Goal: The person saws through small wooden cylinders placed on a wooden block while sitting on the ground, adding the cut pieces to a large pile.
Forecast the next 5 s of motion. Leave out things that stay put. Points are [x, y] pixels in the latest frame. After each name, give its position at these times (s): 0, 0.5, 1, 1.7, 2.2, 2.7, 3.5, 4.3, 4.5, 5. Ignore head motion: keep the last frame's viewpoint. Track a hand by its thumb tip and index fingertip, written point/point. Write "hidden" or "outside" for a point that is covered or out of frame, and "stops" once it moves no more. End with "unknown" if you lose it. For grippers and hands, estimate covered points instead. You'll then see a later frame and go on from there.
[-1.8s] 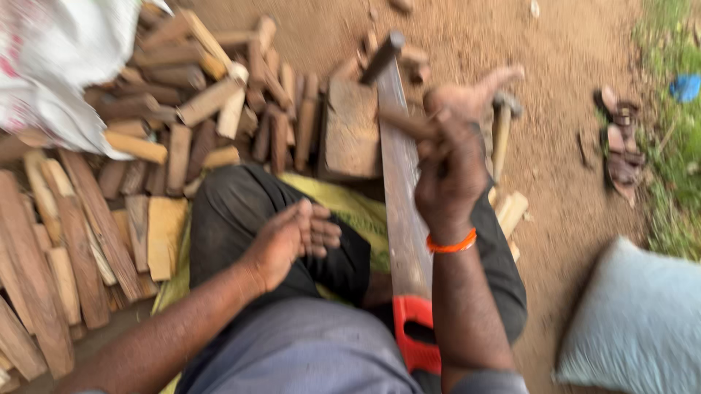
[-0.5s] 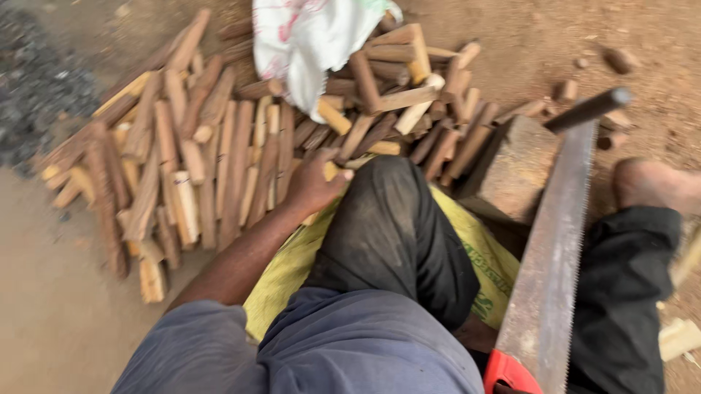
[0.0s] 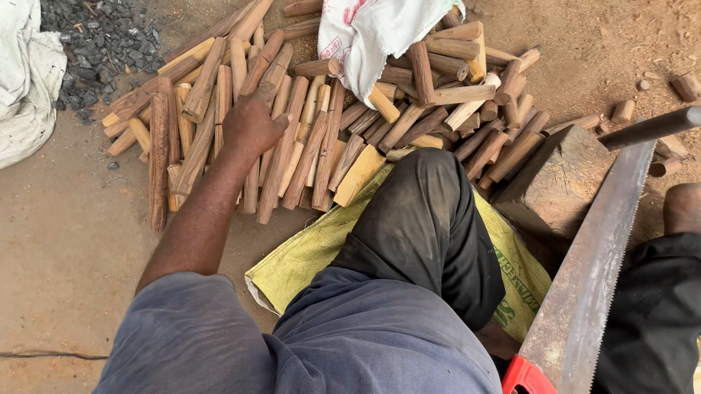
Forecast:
hand saw with red handle: [586, 274] [586, 274] outside outside outside outside outside outside outside outside
long brown wooden stick: [274, 74] [280, 68] [431, 94] [597, 184] [612, 185] [629, 198] [608, 188] [614, 178] [609, 186] [601, 183]
left hand: [292, 122]/[271, 92] [273, 86]/[252, 70] [376, 99]/[376, 85] [558, 173]/[578, 157] [576, 176]/[596, 159] [616, 183]/[584, 168] [618, 177]/[570, 165] [626, 185]/[587, 173] [617, 189]/[580, 179] [614, 188]/[576, 177]
right hand: [485, 344]/[498, 337] [526, 375]/[538, 367] outside outside outside outside outside/[605, 373] [643, 238]/[673, 229] [594, 328]/[623, 320] [614, 228]/[657, 219]

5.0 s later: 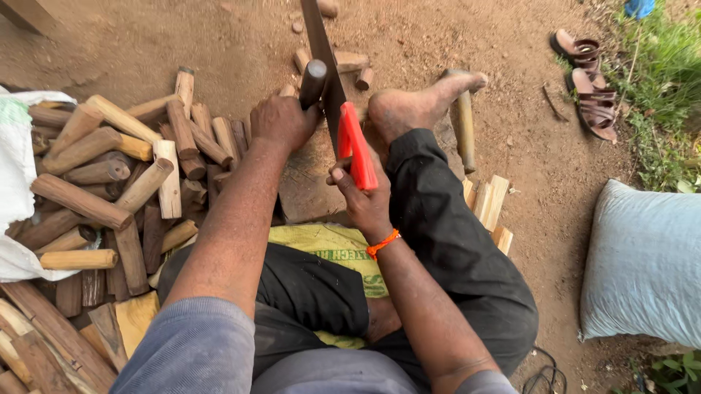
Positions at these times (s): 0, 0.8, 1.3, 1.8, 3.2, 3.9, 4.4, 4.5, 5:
hand saw with red handle: [331, 82] [322, 64] [322, 49] [343, 102] [360, 153] [345, 82] [361, 141] [331, 50] [355, 121]
long brown wooden stick: [312, 111] [312, 112] [315, 110] [318, 113] [320, 122] [326, 118] stops
left hand: [323, 106]/[297, 118] [322, 106]/[297, 120] [326, 101]/[303, 120] [327, 107]/[304, 124] [321, 140]/[303, 128] [327, 135]/[310, 122] [323, 137]/[306, 126] [326, 136]/[308, 127] [329, 136]/[310, 128]
right hand: [333, 170]/[350, 130] [328, 133]/[339, 109] [332, 127]/[347, 102] [359, 185]/[375, 158] [389, 262]/[403, 223] [363, 167]/[371, 153] [393, 256]/[406, 220] [350, 138]/[361, 114] [380, 217]/[392, 192]

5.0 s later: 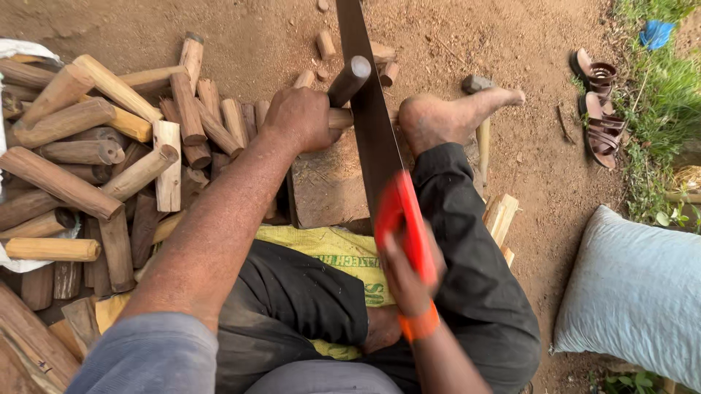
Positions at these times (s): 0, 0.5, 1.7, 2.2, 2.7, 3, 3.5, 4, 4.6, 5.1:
hand saw with red handle: [375, 131] [392, 191] [368, 49] [355, 19] [381, 55] outside [389, 3] outside [374, 114] [357, 38]
long brown wooden stick: [337, 118] [341, 110] [339, 115] [335, 109] [347, 113] [354, 104] [354, 106] [351, 107] [335, 107] [337, 114]
left hand: [335, 136]/[315, 123] [335, 129]/[318, 117] [337, 130]/[319, 117] [339, 127]/[316, 118] [347, 127]/[328, 112] [363, 109]/[342, 92] [359, 127]/[335, 100] [362, 123]/[334, 91] [339, 125]/[315, 98] [345, 125]/[322, 106]
right hand: [388, 238]/[403, 213] [405, 304]/[419, 270] [378, 150]/[384, 137] [364, 108]/[371, 108] [389, 162]/[405, 140] [381, 103]/[396, 71] [378, 101]/[398, 63] [372, 112]/[397, 75] [385, 214]/[395, 190] [369, 123]/[378, 110]

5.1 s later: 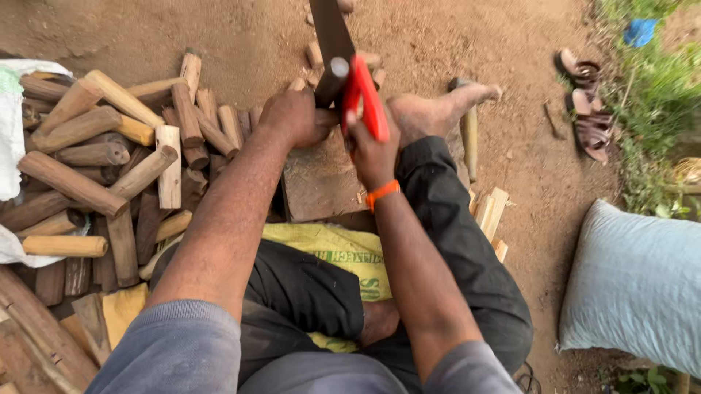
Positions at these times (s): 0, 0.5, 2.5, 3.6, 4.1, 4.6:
hand saw with red handle: [337, 44] [332, 35] [368, 141] [351, 86] [337, 37] [359, 57]
long brown wooden stick: [325, 117] [324, 115] [332, 115] [331, 115] [330, 112] [343, 121]
left hand: [333, 127]/[310, 110] [328, 129]/[304, 106] [328, 132]/[309, 94] [332, 133]/[310, 94] [332, 130]/[310, 89] [337, 135]/[321, 95]
right hand: [354, 124]/[362, 111] [350, 117]/[356, 110] [382, 236]/[394, 212] [369, 180]/[382, 155] [358, 122]/[368, 101] [369, 147]/[378, 130]

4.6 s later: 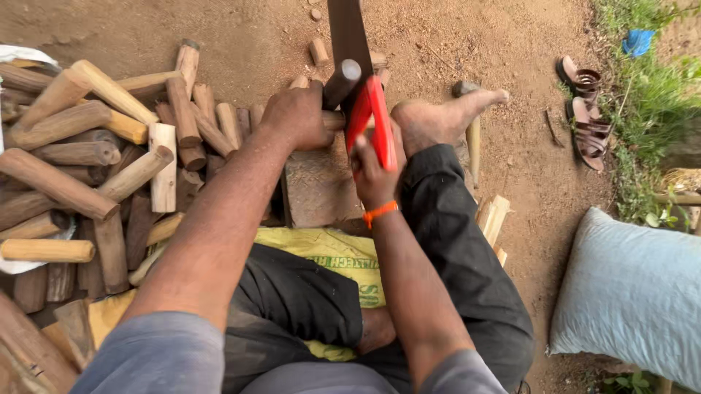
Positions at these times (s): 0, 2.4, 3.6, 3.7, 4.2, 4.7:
hand saw with red handle: [353, 57] [350, 38] [353, 51] [353, 76] [347, 40] [351, 50]
right hand: [360, 149]/[369, 132] [366, 118]/[366, 115] [366, 128]/[367, 116] [379, 166]/[382, 143] [369, 118]/[369, 101] [374, 127]/[371, 122]

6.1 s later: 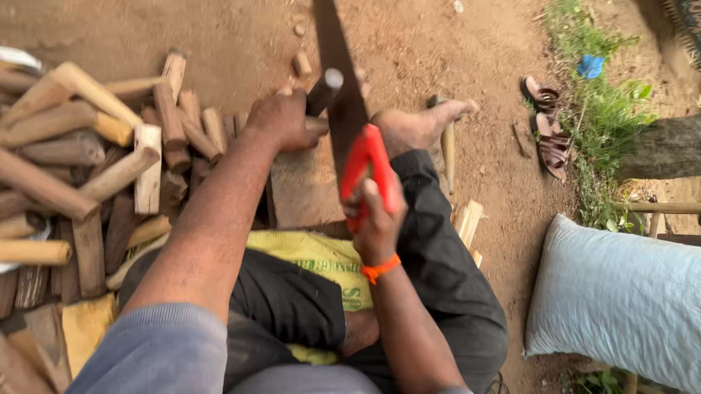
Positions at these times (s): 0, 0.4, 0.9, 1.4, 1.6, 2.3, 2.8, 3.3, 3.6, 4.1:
hand saw with red handle: [345, 98] [468, 192] [486, 202] [483, 201] [471, 197] [434, 187] [435, 189] [446, 193] [443, 193] [452, 173]
long brown wooden stick: [315, 126] [302, 121] [249, 150] outside [303, 3] hidden hidden hidden hidden hidden
short light brown wooden cylinder: hidden [351, 88] [351, 88] [351, 88] [351, 88] [355, 98] [347, 102] [339, 106] [345, 77] [205, 96]
left hand: [320, 134]/[298, 99] [311, 145]/[289, 111] [272, 164]/[246, 144] outside/[221, 1] [326, 13]/[313, 11] [348, 113]/[350, 81] [332, 104]/[319, 97] [326, 108]/[314, 84] [339, 86]/[322, 71] [183, 139]/[178, 120]
right hand: [370, 185]/[374, 152] [495, 339]/[469, 303] [511, 317]/[489, 275] [512, 317]/[489, 276] [514, 312]/[483, 277] [479, 315]/[467, 276] [471, 313]/[468, 277] [464, 313]/[467, 277] [466, 306]/[465, 275] [478, 287]/[465, 271]

